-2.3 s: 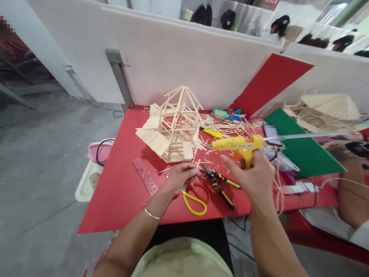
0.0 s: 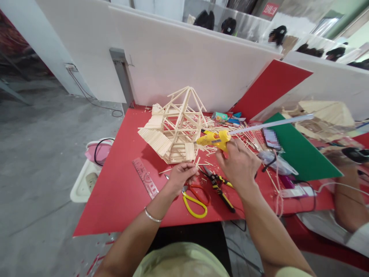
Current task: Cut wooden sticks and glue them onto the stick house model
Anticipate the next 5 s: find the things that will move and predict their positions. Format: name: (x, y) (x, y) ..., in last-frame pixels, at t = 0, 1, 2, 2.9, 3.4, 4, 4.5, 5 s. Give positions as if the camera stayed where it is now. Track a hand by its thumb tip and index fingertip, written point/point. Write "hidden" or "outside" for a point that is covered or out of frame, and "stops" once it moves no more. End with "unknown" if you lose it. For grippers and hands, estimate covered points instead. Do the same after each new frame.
yellow hot glue gun: (217, 139) (218, 144) (217, 142) (244, 176) stops
short wooden stick: (197, 162) (198, 162) (197, 163) (204, 166) (202, 161) (199, 152) (197, 150) (196, 150)
left hand: (198, 169)/(196, 168) (199, 169)/(196, 169) (199, 169)/(196, 169) (207, 173)/(205, 175) (200, 164)/(201, 165) (200, 152)/(198, 153) stops
right hand: (222, 149)/(225, 141) (222, 153)/(225, 144) (222, 151)/(227, 144) (214, 178)/(209, 179) (205, 167)/(200, 170) (199, 157)/(195, 161) (202, 159)/(195, 161) (200, 161)/(194, 160)

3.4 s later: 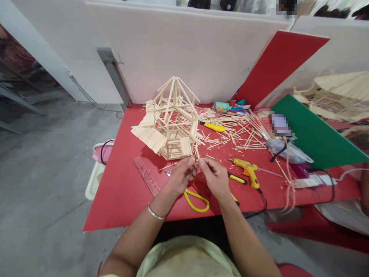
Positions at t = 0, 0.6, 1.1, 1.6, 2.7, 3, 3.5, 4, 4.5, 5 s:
short wooden stick: (197, 155) (194, 146) (191, 145) stops
left hand: (194, 159)/(197, 159) (194, 146)/(193, 147) (194, 145)/(195, 147) (194, 146)/(194, 148) (188, 146)/(187, 146) stops
right hand: (200, 161)/(196, 164) (194, 151)/(190, 155) (197, 153)/(190, 155) (195, 155)/(189, 155) (197, 154)/(190, 141) stops

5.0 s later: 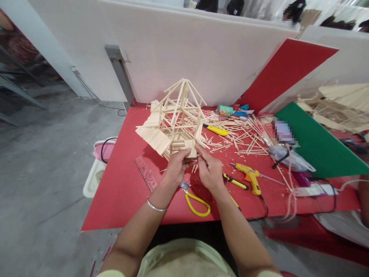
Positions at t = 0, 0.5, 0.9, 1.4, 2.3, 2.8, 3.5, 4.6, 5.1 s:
short wooden stick: hidden hidden hidden hidden (202, 157) (195, 164) (182, 171) (182, 149) (183, 148)
left hand: (192, 149)/(192, 149) (191, 151)/(193, 151) (185, 163)/(191, 164) (188, 168)/(188, 172) (191, 170)/(190, 171) (193, 169)/(192, 171) (185, 162)/(184, 166) (187, 148)/(184, 156) (187, 148)/(184, 155)
right hand: (201, 158)/(195, 143) (203, 159)/(198, 145) (209, 175)/(203, 168) (204, 192)/(201, 188) (204, 159)/(204, 157) (199, 173)/(199, 174) (190, 181)/(185, 177) (193, 189)/(189, 188) (192, 190)/(188, 189)

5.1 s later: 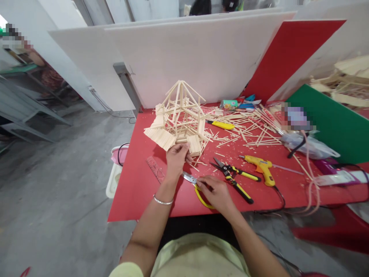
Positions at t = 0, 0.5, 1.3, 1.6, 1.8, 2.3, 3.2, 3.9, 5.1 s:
yellow hot glue gun: (262, 165) (262, 165) (262, 165) (262, 165) (262, 165) (263, 165) hidden (205, 130) (204, 129)
short wooden stick: (187, 144) (187, 144) (187, 143) (188, 144) (183, 155) (194, 164) (184, 153) (184, 150) (185, 148)
left hand: (191, 143)/(189, 150) (191, 142)/(189, 151) (191, 143)/(189, 151) (190, 144)/(188, 152) (187, 153)/(186, 158) (195, 165)/(195, 165) (185, 151)/(186, 153) (185, 150)/(186, 152) (187, 147)/(187, 149)
right hand: (200, 183)/(196, 182) (199, 184)/(196, 184) (199, 185)/(196, 184) (200, 185)/(197, 184) (212, 183)/(207, 179) (259, 169)/(269, 168) unknown

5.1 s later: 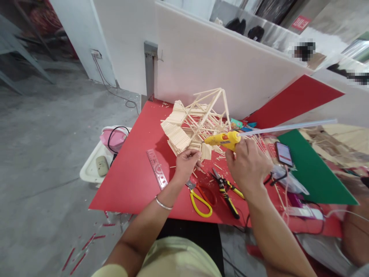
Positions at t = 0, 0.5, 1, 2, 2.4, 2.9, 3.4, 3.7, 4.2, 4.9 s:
yellow hot glue gun: (227, 140) (228, 141) (229, 141) (228, 142) (227, 143) (230, 143) (228, 143) (235, 149) (239, 189) (238, 192)
left hand: (203, 152)/(200, 154) (204, 150)/(201, 156) (203, 149)/(201, 158) (204, 151)/(202, 159) (204, 151)/(202, 159) (202, 151)/(201, 160) (201, 155)/(201, 160) (200, 161)/(201, 159) (200, 163)/(203, 160) (199, 155)/(203, 159)
right hand: (233, 149)/(237, 139) (233, 151)/(237, 140) (233, 152)/(237, 139) (232, 151)/(237, 141) (232, 151)/(236, 141) (233, 150)/(239, 141) (232, 152)/(237, 142) (233, 158)/(243, 154) (240, 198)/(240, 196) (208, 163)/(209, 158)

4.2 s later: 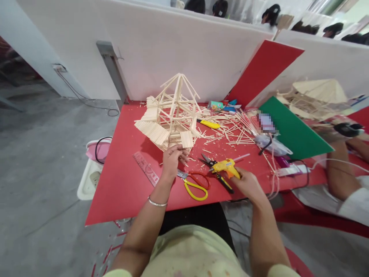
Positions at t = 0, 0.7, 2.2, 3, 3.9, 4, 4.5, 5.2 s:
short wooden stick: (180, 149) (183, 148) (182, 140) stops
left hand: (183, 153)/(186, 150) (179, 145)/(186, 148) stops
right hand: (229, 175)/(230, 174) (188, 151)/(189, 146) (187, 147)/(188, 143) stops

